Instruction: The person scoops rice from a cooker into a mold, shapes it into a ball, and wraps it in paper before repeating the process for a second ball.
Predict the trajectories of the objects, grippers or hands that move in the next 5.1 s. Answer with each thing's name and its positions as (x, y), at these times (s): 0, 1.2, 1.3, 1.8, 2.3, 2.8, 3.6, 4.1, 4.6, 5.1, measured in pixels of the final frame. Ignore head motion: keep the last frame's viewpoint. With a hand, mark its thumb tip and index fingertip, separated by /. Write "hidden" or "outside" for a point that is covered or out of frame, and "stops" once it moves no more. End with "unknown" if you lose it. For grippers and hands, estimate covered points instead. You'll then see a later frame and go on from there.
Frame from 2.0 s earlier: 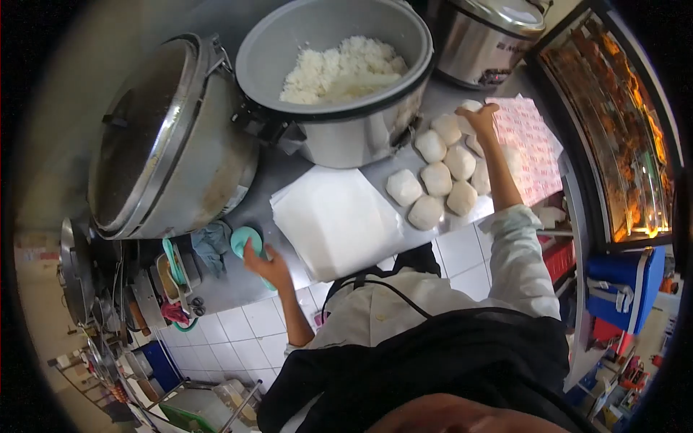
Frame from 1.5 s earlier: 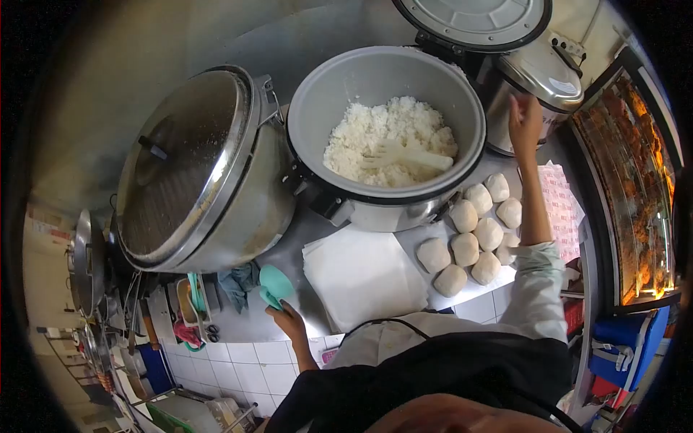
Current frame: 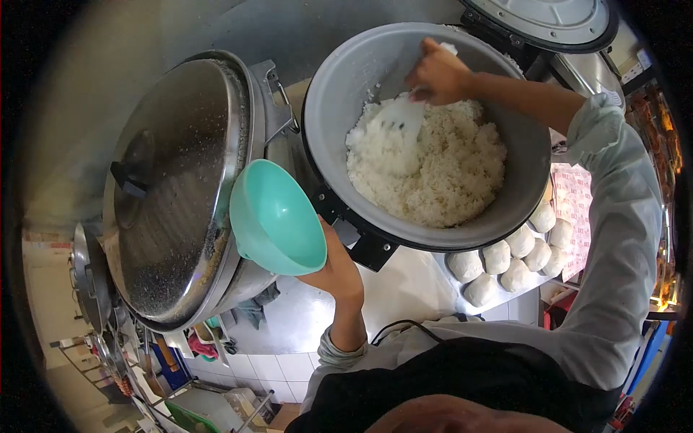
teal rice mold scoop: (277, 220) (290, 184) (281, 191) (511, 137) (495, 173) (510, 222) (490, 197) (511, 185) (466, 143) (443, 146)
white slotted rice paddle: (405, 115) (447, 139) (452, 117) (534, 91) (535, 66) (474, 105) (480, 87) (471, 56) (480, 58) (526, 135)
molded rice ball: hidden hidden hidden hidden (464, 93) (433, 130) (441, 95) (465, 94) (408, 56) (408, 76)
left hand: (316, 215)/(319, 227) (308, 218)/(276, 207) (315, 222)/(282, 201) (473, 152)/(454, 133) (455, 150)/(444, 139) (470, 176)/(461, 168) (434, 172)/(436, 177) (449, 176)/(448, 180) (412, 144)/(418, 145) (392, 147)/(410, 150)
right hand: (416, 100)/(424, 91) (447, 133)/(464, 127) (464, 102)/(487, 104) (544, 57)/(556, 52) (550, 59)/(558, 62) (505, 173)/(491, 142) (507, 149)/(516, 151) (522, 106)/(520, 110) (517, 123)/(511, 122) (558, 191)/(563, 186)

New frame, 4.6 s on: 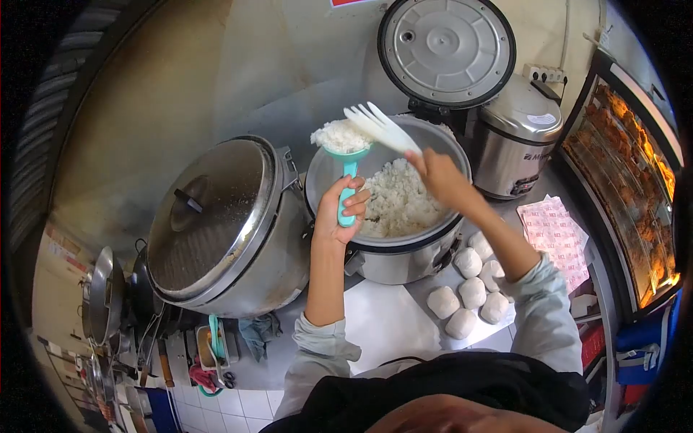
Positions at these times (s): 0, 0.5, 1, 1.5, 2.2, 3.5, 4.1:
teal rice mold scoop: (349, 159) (349, 166) (364, 175) (360, 177) (331, 173) (377, 340) (347, 332)
white slotted rice paddle: (384, 129) (419, 162) (368, 120) (410, 133) (388, 155) (388, 220) hidden
molded rice ball: (342, 136) (347, 147) (367, 154) (359, 157) (327, 151) hidden (376, 338)
left hand: (349, 178)/(354, 180) (343, 184)/(353, 185) (362, 201)/(368, 197) (360, 206)/(373, 194) (334, 194)/(345, 187) (366, 361)/(367, 344) (340, 360)/(328, 347)
right hand: (408, 156)/(422, 162) (447, 186)/(469, 190) (376, 125)/(408, 128) (427, 148)/(451, 153) (425, 188)/(442, 179) (464, 222)/(460, 213) (408, 168)/(401, 164)

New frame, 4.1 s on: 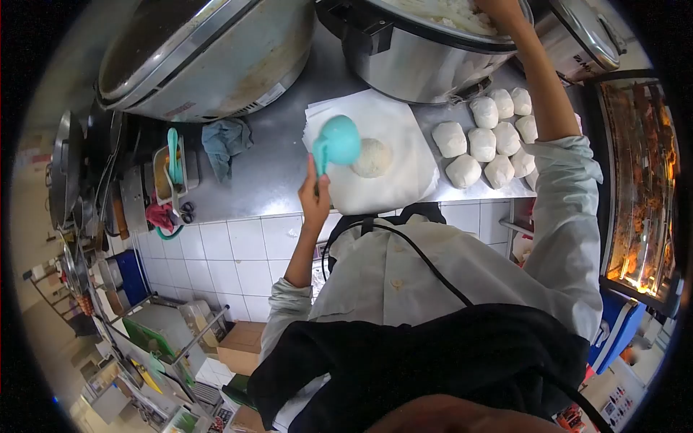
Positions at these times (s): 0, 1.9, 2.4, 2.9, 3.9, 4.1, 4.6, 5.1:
teal rice mold scoop: (337, 143) (280, 142) stops
molded rice ball: (370, 158) (370, 158) (370, 158) (369, 178) (363, 179) (364, 178) (370, 179) (369, 175)
white wrapping paper sheet: (370, 152) (369, 154) (369, 154) (370, 158) (369, 179) stops
left hand: (324, 177)/(311, 157) (256, 234)/(264, 214) (361, 212)/(355, 187) (335, 209)/(335, 205) (371, 202)/(382, 186) (368, 203)/(380, 188) (347, 198)/(347, 185) (350, 174)/(341, 162)
right hand: outside (407, 210)/(400, 203) (400, 183)/(402, 179) (412, 201)/(409, 195) (376, 171)/(366, 166) (384, 182)/(368, 175) (395, 197)/(387, 181) (394, 163)/(396, 149)

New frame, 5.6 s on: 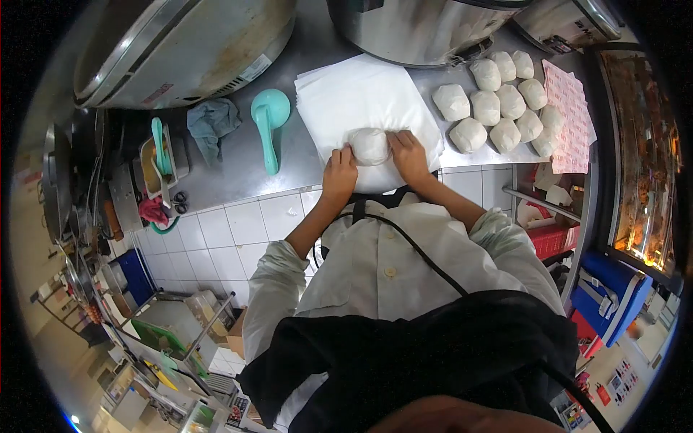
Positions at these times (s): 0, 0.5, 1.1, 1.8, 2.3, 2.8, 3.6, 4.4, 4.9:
teal rice mold scoop: (270, 116) (270, 116) (270, 116) (265, 120) (252, 70) outside outside outside outside
molded rice ball: (369, 146) (363, 132) (468, 90) (546, 83) stops
white wrapping paper sheet: (369, 146) (363, 132) (468, 90) (546, 83) stops
left hand: (351, 163)/(349, 152) (352, 154)/(351, 134) (442, 129)/(439, 88) (268, 139)/(252, 144) (278, 48)/(285, 52) outside outside outside outside
right hand: (391, 146)/(389, 137) (355, 147)/(380, 115) (459, 94)/(475, 81) (563, 66)/(575, 65) outside outside outside outside unknown

